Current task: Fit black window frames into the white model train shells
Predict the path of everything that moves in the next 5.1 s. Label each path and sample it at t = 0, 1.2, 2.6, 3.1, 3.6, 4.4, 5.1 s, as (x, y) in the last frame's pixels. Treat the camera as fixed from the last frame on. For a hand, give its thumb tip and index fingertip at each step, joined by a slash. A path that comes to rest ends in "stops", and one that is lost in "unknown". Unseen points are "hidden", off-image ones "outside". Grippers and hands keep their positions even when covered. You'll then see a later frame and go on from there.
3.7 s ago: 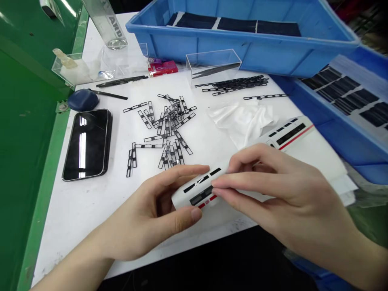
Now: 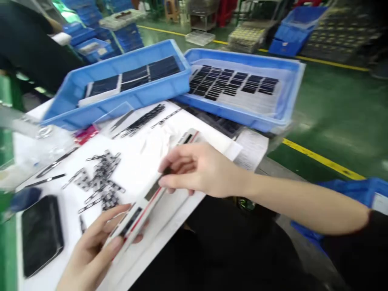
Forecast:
white model train shell with red stripe: (152, 192) (136, 198) (126, 206) (129, 205) (103, 180) (88, 187) (95, 189)
short black window frame: (131, 221) (123, 232) hidden hidden hidden hidden hidden
short dark tinted window strip: (155, 188) (105, 224) (106, 245) (112, 242) (103, 230) (99, 236) (98, 241)
left hand: (123, 230)/(126, 207) (118, 247)/(123, 221) (121, 250)/(114, 233) (122, 246)/(121, 225) (103, 245)/(96, 217) (116, 252)/(84, 225) (111, 250)/(84, 224)
right hand: (157, 194)/(156, 177) (111, 214)/(95, 220) (106, 242)/(101, 251) (113, 237)/(103, 242) (125, 231)/(120, 219) (101, 241)/(89, 216) (101, 221)/(102, 213)

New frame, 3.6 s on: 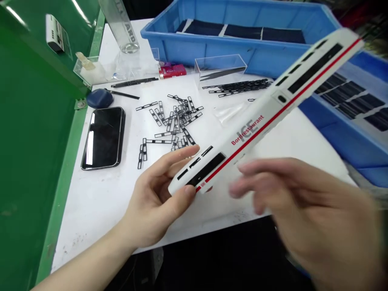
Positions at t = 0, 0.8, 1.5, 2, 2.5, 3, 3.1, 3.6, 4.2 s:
white model train shell with red stripe: (262, 115) (257, 110) (253, 119) (262, 114) (262, 109) (267, 108) (268, 113) (260, 112) (259, 113)
short dark tinted window strip: (206, 171) (204, 175) (200, 179) (206, 175) (203, 175) (206, 175) (206, 176) (200, 175) (203, 173)
left hand: (200, 187)/(202, 152) (203, 202)/(203, 154) (205, 198)/(206, 152) (199, 187)/(204, 153) (200, 192)/(205, 152) (197, 188)/(201, 153) (197, 189)/(201, 154) (199, 182)/(199, 151) (200, 184)/(199, 150)
right hand: (232, 190)/(244, 174) (200, 182)/(206, 146) (212, 161)/(209, 152) (201, 179)/(207, 158) (199, 176)/(206, 156) (210, 166)/(206, 158) (216, 163)/(209, 155) (206, 169)/(201, 167) (205, 166)/(205, 162)

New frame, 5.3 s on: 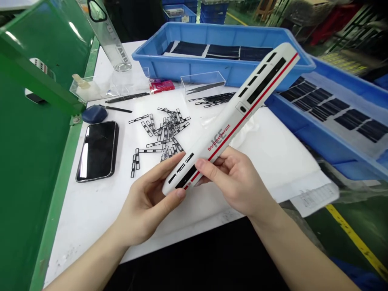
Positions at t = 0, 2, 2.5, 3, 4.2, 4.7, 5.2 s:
white model train shell with red stripe: (230, 121) outside outside hidden hidden hidden hidden
white model train shell with red stripe: hidden hidden (193, 199) (199, 195) (196, 201) (192, 207) (195, 205)
long black window frame: hidden (243, 115) (239, 112) (236, 95) (232, 188) (235, 185) (240, 184)

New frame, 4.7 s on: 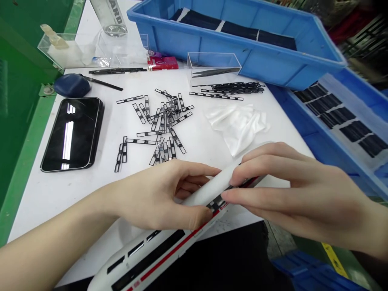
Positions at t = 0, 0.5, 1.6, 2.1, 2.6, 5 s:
white model train shell with red stripe: (188, 220) (192, 218) (225, 202) (225, 211) (241, 214) hidden
long black window frame: (233, 189) (239, 188) (244, 151) (235, 152) (228, 159) hidden
left hand: (216, 216)/(249, 185) (212, 216)/(248, 194) (230, 202)/(236, 153) (228, 200)/(228, 152) (233, 202)/(228, 154) unknown
right hand: (244, 192)/(233, 207) (238, 196)/(225, 203) (242, 189)/(255, 159) (251, 169)/(249, 150) (290, 142)/(278, 129) outside

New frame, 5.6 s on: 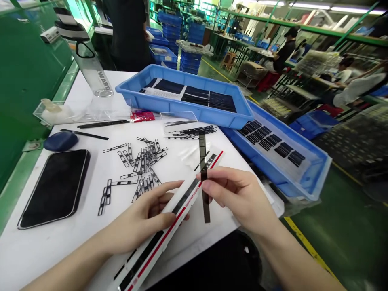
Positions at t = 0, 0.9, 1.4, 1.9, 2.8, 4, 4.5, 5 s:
white model train shell with red stripe: (170, 218) (175, 217) (178, 209) (182, 209) (180, 208) (201, 220) (208, 221) (201, 230)
long black window frame: (194, 184) (202, 183) (198, 174) (201, 175) hidden hidden hidden hidden
long dark tinted window strip: (204, 178) (211, 174) (214, 172) (209, 171) (199, 176) (214, 191) (217, 195) (208, 204)
left hand: (179, 213)/(184, 185) (183, 213)/(189, 184) (183, 217)/(187, 177) (184, 219)/(187, 179) (188, 206)/(187, 179) (189, 224)/(188, 189) (192, 225)/(187, 193) (208, 222)/(202, 210)

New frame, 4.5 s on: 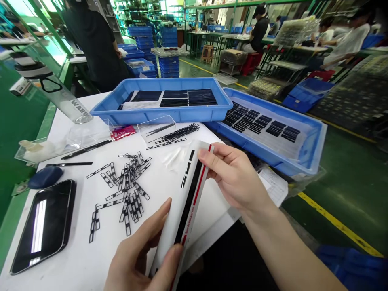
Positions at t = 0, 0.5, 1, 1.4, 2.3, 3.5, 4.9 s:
white model train shell with red stripe: (181, 230) (174, 241) (176, 246) (178, 265) (166, 270) (182, 277) (172, 285)
long dark tinted window strip: (190, 199) (182, 211) (186, 209) (186, 217) (150, 246) (170, 241) (148, 263)
left hand: (174, 235)/(167, 203) (186, 230)/(186, 216) (190, 230)/(187, 204) (189, 241)/(188, 214) (153, 243)/(170, 226) (174, 254)/(178, 221) (149, 242)/(151, 226)
right hand: (194, 153)/(200, 162) (184, 177)/(187, 179) (186, 193)/(184, 177) (184, 217)/(186, 205) (165, 267)/outside (180, 252)/(171, 249) outside

